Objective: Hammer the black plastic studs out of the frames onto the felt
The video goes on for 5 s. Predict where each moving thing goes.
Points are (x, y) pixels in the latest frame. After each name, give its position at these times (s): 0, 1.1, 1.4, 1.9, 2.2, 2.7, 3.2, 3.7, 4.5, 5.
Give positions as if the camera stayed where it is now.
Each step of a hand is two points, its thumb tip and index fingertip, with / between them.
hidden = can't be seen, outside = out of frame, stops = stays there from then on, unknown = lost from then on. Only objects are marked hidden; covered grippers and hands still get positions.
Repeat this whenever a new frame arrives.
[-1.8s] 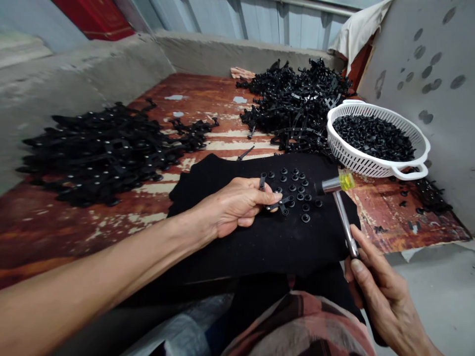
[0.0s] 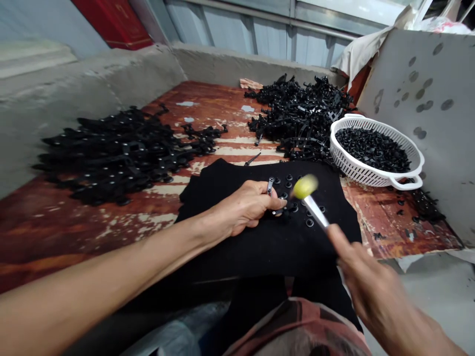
small mallet with yellow and black head: (332, 233) (359, 244) (347, 234) (313, 214) (345, 223) (355, 248) (352, 246) (332, 230) (322, 210) (346, 226)
black plastic frame with arms: (277, 205) (255, 194) (262, 204) (286, 235) (260, 212) (265, 208) (266, 209) (267, 210) (267, 209) (254, 175)
left hand: (287, 204)/(273, 202) (265, 190)/(256, 185) (272, 204)/(264, 199) (291, 235)/(284, 242) (273, 199)/(265, 212) (276, 196)/(268, 207) (275, 196)/(269, 207) (276, 198)/(268, 207) (277, 198)/(266, 209) (260, 170)/(253, 169)
right hand: (354, 265)/(339, 224) (350, 249)/(345, 234) (329, 234)/(329, 238) (295, 223)/(302, 222) (326, 224)/(323, 226) (340, 246)/(340, 247) (337, 243)/(338, 246) (332, 241)/(322, 205) (334, 241)/(315, 202) (348, 235)/(349, 207)

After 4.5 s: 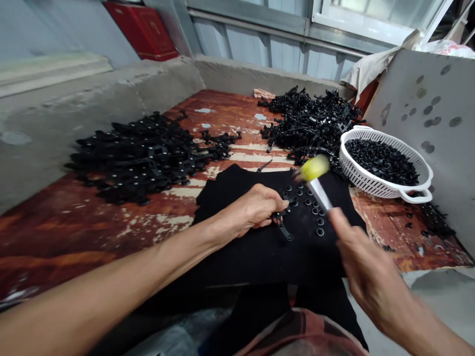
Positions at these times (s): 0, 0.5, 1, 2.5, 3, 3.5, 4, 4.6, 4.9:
small mallet with yellow and black head: (335, 220) (357, 237) (352, 235) (356, 233) (354, 233) (354, 233) (347, 232) (333, 205) (335, 201)
black plastic frame with arms: (279, 216) (269, 182) (264, 182) (274, 190) (273, 191) (273, 191) (275, 193) stops
left hand: (289, 206)/(279, 215) (274, 177)/(268, 177) (270, 183)/(268, 178) (276, 183)/(270, 195) (276, 184)/(270, 196) (277, 185)/(270, 197) (277, 186)/(269, 199) stops
right hand: (346, 251)/(329, 211) (359, 245)/(359, 217) (346, 234)/(344, 215) (348, 235)/(343, 229) (345, 235)/(341, 226) (346, 234)/(341, 227) (342, 236)/(335, 219) (331, 222)/(318, 185) (330, 218)/(316, 184)

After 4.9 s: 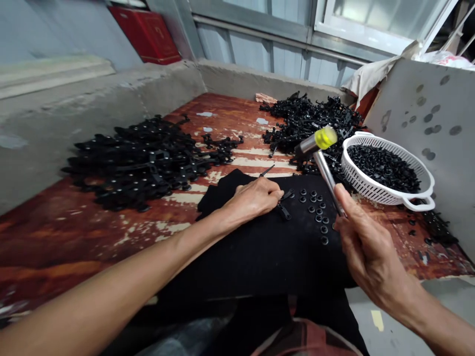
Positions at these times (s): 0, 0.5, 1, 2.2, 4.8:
small mallet with yellow and black head: (340, 208) (356, 232) (360, 231) (350, 216) hidden
black plastic frame with arms: (280, 200) (285, 181) (288, 181) (290, 183) hidden
left hand: (279, 194)/(272, 206) (290, 184)/(281, 193) (289, 180)/(286, 185) (293, 183)/(284, 190) (284, 153)/(277, 156)
right hand: (336, 225)/(321, 190) (358, 237)/(355, 212) (362, 235)/(359, 214) (348, 232)/(341, 197) unknown

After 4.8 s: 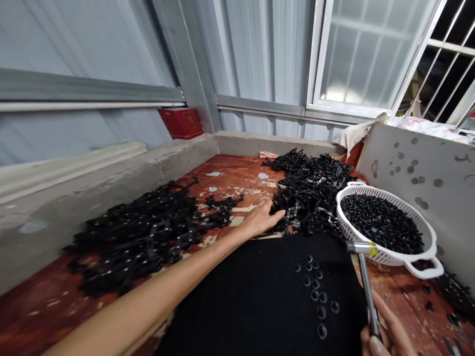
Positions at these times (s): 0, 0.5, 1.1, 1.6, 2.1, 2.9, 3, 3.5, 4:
small mallet with yellow and black head: hidden hidden (374, 316) (375, 340) (365, 348) outside outside outside outside
black plastic frame with arms: hidden hidden (289, 221) outside outside (302, 331) (303, 326) (306, 312) (306, 310)
left hand: (282, 211)/(275, 213) (293, 218)/(289, 214) (290, 217)/(289, 219) outside outside (321, 338)/(298, 319) (317, 328)/(296, 315) (317, 311)/(297, 306) (314, 310)/(299, 305)

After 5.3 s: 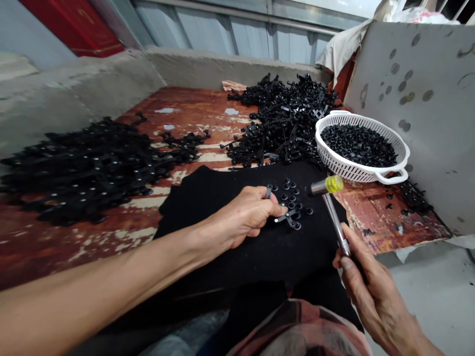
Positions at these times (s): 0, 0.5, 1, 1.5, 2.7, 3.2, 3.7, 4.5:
small mallet with yellow and black head: (344, 247) (361, 262) (348, 259) (358, 259) (348, 265) (350, 266) (350, 271) (338, 262)
black plastic frame with arms: (281, 214) (281, 214) (281, 216) (270, 216) (275, 221) stops
left hand: (285, 210)/(273, 207) (286, 212)/(273, 208) (286, 211)/(274, 209) (281, 215)/(271, 210) (286, 216)/(277, 218) stops
right hand: (344, 265)/(343, 226) (357, 277)/(357, 235) (353, 276)/(347, 238) (358, 276)/(357, 238) (350, 282)/(345, 247) (351, 280)/(346, 247) (350, 291)/(351, 251) (357, 294)/(338, 254)

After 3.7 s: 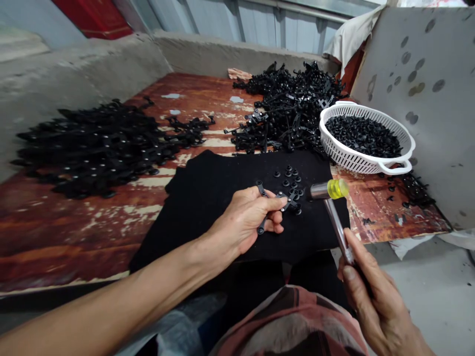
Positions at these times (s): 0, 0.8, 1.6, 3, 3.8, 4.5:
small mallet with yellow and black head: (347, 254) (336, 245) (361, 266) (356, 248) (350, 245) (349, 249)
left hand: (286, 203)/(277, 200) (288, 203)/(278, 199) (281, 203)/(273, 198) (283, 190)/(271, 204) stops
right hand: (346, 274)/(350, 234) (353, 277)/(337, 235) (358, 283)/(363, 242) (357, 256)/(355, 232) (349, 259)/(349, 229) (349, 263)/(349, 231)

